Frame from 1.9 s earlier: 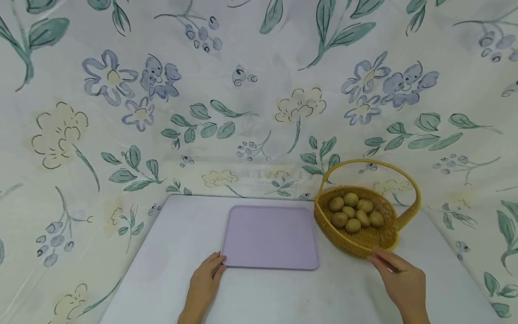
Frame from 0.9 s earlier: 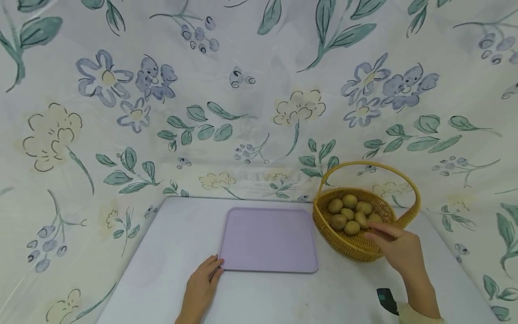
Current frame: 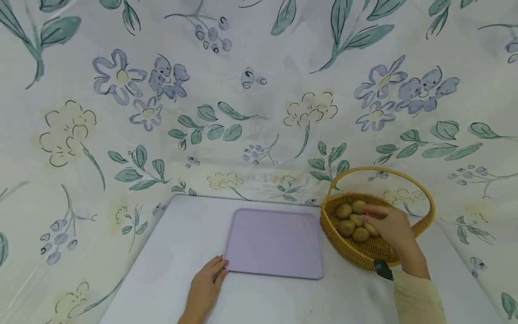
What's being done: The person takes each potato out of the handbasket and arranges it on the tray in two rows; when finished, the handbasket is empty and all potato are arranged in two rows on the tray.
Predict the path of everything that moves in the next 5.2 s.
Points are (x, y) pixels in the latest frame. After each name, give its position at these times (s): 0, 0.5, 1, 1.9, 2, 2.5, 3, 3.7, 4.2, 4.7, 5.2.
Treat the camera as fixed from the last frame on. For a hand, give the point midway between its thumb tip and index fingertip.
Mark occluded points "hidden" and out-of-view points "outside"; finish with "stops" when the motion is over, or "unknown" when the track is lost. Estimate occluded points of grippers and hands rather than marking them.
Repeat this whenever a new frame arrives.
small yellow-brown potato: (346, 228) (346, 228) (346, 228) (346, 228) (345, 227) (345, 227) (347, 221) (349, 210) (329, 206) (307, 203) (284, 206)
right hand: (354, 211) (347, 211) (344, 217) (341, 224) (340, 224) (337, 226) (341, 220) (343, 210) (324, 205) (302, 204) (280, 206)

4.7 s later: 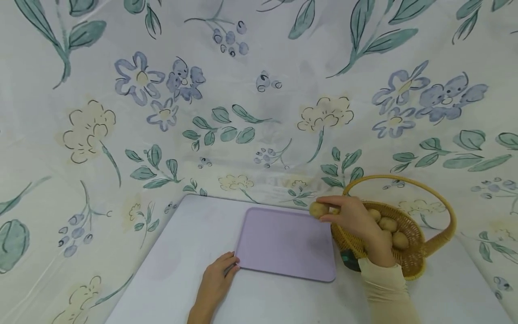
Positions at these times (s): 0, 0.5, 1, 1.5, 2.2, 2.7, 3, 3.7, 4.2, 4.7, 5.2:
small yellow-brown potato: (319, 210) (296, 211) (277, 211) (265, 211) (261, 213) (261, 215) (260, 216) (254, 217) stops
right hand: (313, 210) (290, 210) (270, 212) (258, 212) (254, 214) (255, 215) (253, 215) (247, 217) (246, 219) stops

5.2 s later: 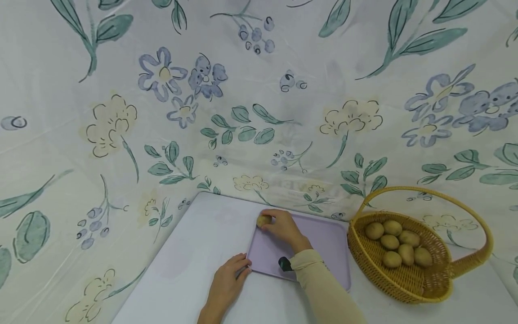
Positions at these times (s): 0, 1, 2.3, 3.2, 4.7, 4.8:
right hand: (256, 221) (263, 212) (318, 217) (366, 226) (378, 252) (378, 252)

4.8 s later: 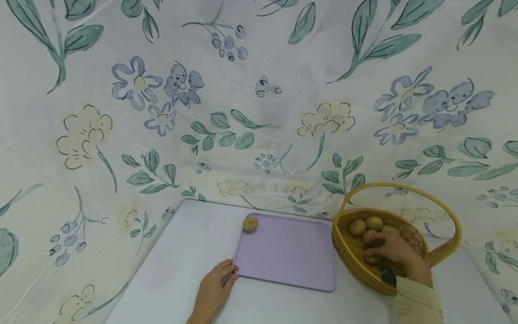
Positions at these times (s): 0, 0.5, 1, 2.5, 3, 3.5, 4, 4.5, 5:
small yellow-brown potato: (373, 256) (372, 255) (371, 254) (366, 244) (365, 243) (363, 248) (360, 253) (352, 254) (336, 251)
right hand: (360, 248) (360, 252) (358, 251) (356, 242) (356, 239) (356, 244) (353, 250) (345, 250) (326, 249)

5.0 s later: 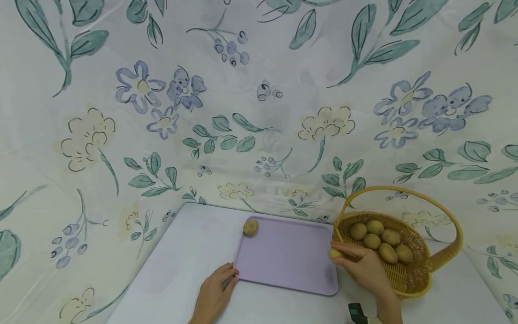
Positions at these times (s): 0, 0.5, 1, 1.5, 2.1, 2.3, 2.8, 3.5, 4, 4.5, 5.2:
small yellow-brown potato: (337, 254) (311, 252) (283, 252) (267, 248) (257, 246) (253, 246) (250, 243) (247, 242) stops
right hand: (327, 252) (302, 252) (273, 252) (257, 247) (247, 246) (243, 245) (239, 243) (237, 240) (237, 240) (236, 241) (234, 243)

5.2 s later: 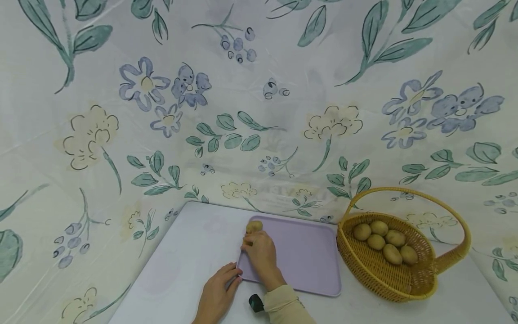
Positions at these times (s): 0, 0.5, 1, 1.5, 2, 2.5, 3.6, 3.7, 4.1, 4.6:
right hand: (237, 243) (238, 242) (245, 235) (266, 222) (305, 217) (355, 224) (377, 242) (377, 243) (380, 244) (379, 248)

